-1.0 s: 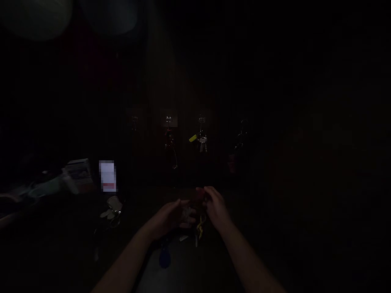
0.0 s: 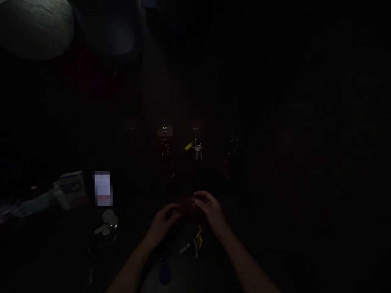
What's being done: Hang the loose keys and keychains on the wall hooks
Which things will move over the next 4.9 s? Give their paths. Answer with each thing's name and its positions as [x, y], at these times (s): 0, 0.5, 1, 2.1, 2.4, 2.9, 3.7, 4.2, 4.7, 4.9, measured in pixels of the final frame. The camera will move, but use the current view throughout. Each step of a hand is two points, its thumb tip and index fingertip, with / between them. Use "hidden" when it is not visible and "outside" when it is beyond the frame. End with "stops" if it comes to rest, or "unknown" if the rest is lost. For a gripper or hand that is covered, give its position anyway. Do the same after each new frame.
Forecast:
red cord keychain: [188, 207] [182, 206] [169, 181] [163, 155] [165, 152] stops
keys on yellow cord: [196, 241] [196, 241] [196, 241] [196, 241] [196, 241] [196, 241] [197, 240] [189, 216] [185, 211] [181, 213]
left hand: [182, 213]/[184, 207] [174, 212]/[177, 207] [168, 206]/[170, 202] [165, 203]/[167, 201] [165, 205]/[168, 202] [173, 215]/[177, 211] [185, 231]/[190, 228] [190, 226]/[193, 220] [185, 217]/[188, 208] [181, 210]/[189, 207]
right hand: [194, 200]/[195, 195] [191, 198]/[190, 195] [172, 168]/[169, 166] [167, 152]/[164, 141] [174, 172]/[168, 165] [202, 203]/[198, 202] [202, 227]/[200, 226] [193, 207]/[192, 207] [189, 213]/[186, 204] [190, 212]/[187, 196]

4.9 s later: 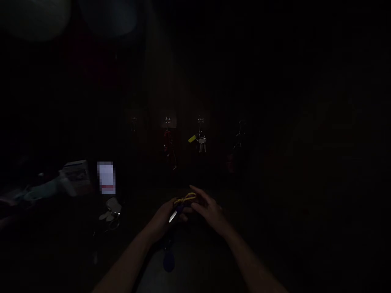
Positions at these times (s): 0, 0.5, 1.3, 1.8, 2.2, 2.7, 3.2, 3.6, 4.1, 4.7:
keys on yellow cord: [183, 204] [186, 209] [171, 185] [165, 139] [164, 141] stops
key with blue fob: [169, 260] [169, 260] [169, 260] [169, 260] [169, 260] [169, 260] [169, 260] [167, 258] [170, 212] [172, 205]
left hand: [182, 202]/[191, 199] [180, 202]/[189, 207] [171, 184]/[172, 189] [163, 136]/[166, 141] [162, 138]/[163, 146] [162, 157]/[164, 164] [170, 209]/[171, 209] [161, 256]/[174, 245] [168, 207]/[170, 212] [169, 198]/[173, 200]
right hand: [192, 204]/[189, 188] [192, 201]/[190, 199] [192, 197]/[190, 199] [190, 201]/[188, 205] [190, 200]/[188, 205] [190, 201]/[188, 206] [190, 207]/[186, 209] [205, 194]/[202, 195] [210, 195]/[205, 193] [192, 202]/[187, 202]

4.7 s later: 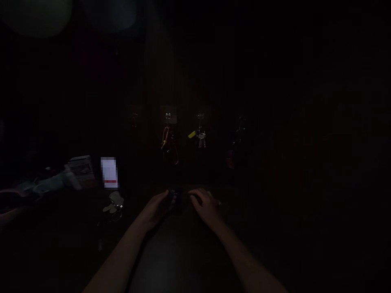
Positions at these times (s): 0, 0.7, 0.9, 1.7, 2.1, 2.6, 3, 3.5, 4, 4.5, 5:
key with blue fob: [173, 199] [183, 200] [185, 203] [185, 208] [223, 175] [241, 141] [239, 143] stops
brown cord loop keychain: [214, 201] [214, 201] [214, 201] [214, 201] [214, 201] [214, 201] [214, 201] [214, 201] [214, 201] [202, 200] [188, 208]
left hand: [170, 191]/[174, 194] [179, 201]/[182, 194] [184, 208]/[187, 197] [183, 204]/[186, 198] [183, 204]/[183, 201] [183, 204]/[184, 202] [182, 203]/[184, 202] [183, 205]/[184, 203] [182, 205]/[184, 203] [181, 205]/[183, 203] [180, 205]/[181, 197]
right hand: [192, 196]/[187, 195] [189, 197]/[187, 200] [188, 198]/[185, 201] [191, 194]/[189, 197] [225, 166]/[223, 167] [250, 128]/[246, 129] [247, 132]/[243, 132] [245, 155]/[243, 149] [223, 180]/[219, 178] [211, 197]/[206, 190] [195, 206]/[190, 204]

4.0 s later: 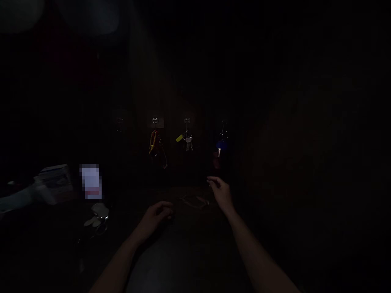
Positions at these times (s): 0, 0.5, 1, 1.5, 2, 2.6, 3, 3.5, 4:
brown cord loop keychain: [195, 201] [191, 201] [178, 210] [173, 211] [157, 196] [151, 180] [148, 144] [158, 129] [159, 133]
left hand: [172, 209]/[173, 207] [171, 209]/[172, 207] [169, 209]/[170, 201] [168, 209]/[168, 209] [152, 194]/[150, 190] [151, 178]/[150, 177] [147, 145]/[144, 133] [159, 126]/[159, 122] [162, 130]/[161, 126]
right hand: [210, 180]/[206, 179] [200, 198]/[195, 192] [185, 208]/[180, 207] [183, 203]/[178, 203] [185, 204]/[181, 202] stops

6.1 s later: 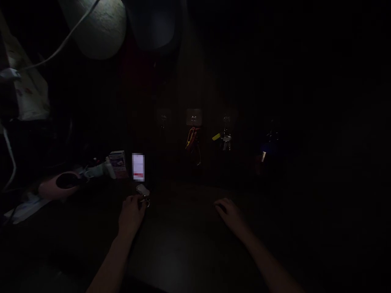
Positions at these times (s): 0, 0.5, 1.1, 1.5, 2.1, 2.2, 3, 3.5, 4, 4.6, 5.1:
key on black cord: [137, 205] [169, 208] [166, 211] [161, 206] [158, 203] [156, 203] [180, 203] [170, 191] [157, 175] [161, 139] [166, 139]
left hand: [145, 201]/[144, 197] [165, 217]/[176, 206] [169, 211]/[171, 211] [165, 204]/[167, 201] [162, 200]/[163, 198] [161, 199]/[162, 197] [186, 201]/[181, 200] [173, 184]/[170, 188] [150, 177]/[154, 176] [144, 181]/[148, 181] [143, 180]/[147, 181]
right hand: [216, 206]/[212, 206] [217, 209]/[212, 209] [215, 210]/[210, 210] [215, 211]/[210, 211] [213, 211]/[208, 210] [213, 210]/[208, 210] [185, 211]/[183, 201] [170, 188]/[170, 190] [160, 164]/[161, 167] [157, 130]/[160, 132] [162, 134]/[164, 136]

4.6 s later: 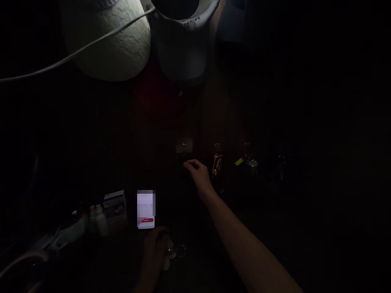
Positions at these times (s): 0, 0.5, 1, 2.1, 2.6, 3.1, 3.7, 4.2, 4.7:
white fob keychain with charm: [171, 252] [171, 252] [171, 252] [186, 270] [184, 274] stops
small dark keychain: hidden hidden hidden [168, 235] [179, 237] [181, 238] [181, 237] [179, 241] [179, 243]
left hand: [166, 233]/[167, 231] [166, 233]/[168, 231] [160, 233]/[162, 229] [161, 244]/[168, 232] [169, 234]/[171, 233] [171, 234]/[170, 230] [170, 239]/[173, 232] [173, 242]/[175, 241] [174, 241]/[175, 240]
right hand: [184, 163]/[185, 164] [187, 167]/[185, 168] [190, 216]/[189, 216] [183, 243]/[184, 253] [189, 238]/[183, 226] [186, 234]/[185, 232] [187, 233]/[189, 232] [185, 237]/[185, 235] [180, 239]/[179, 243]

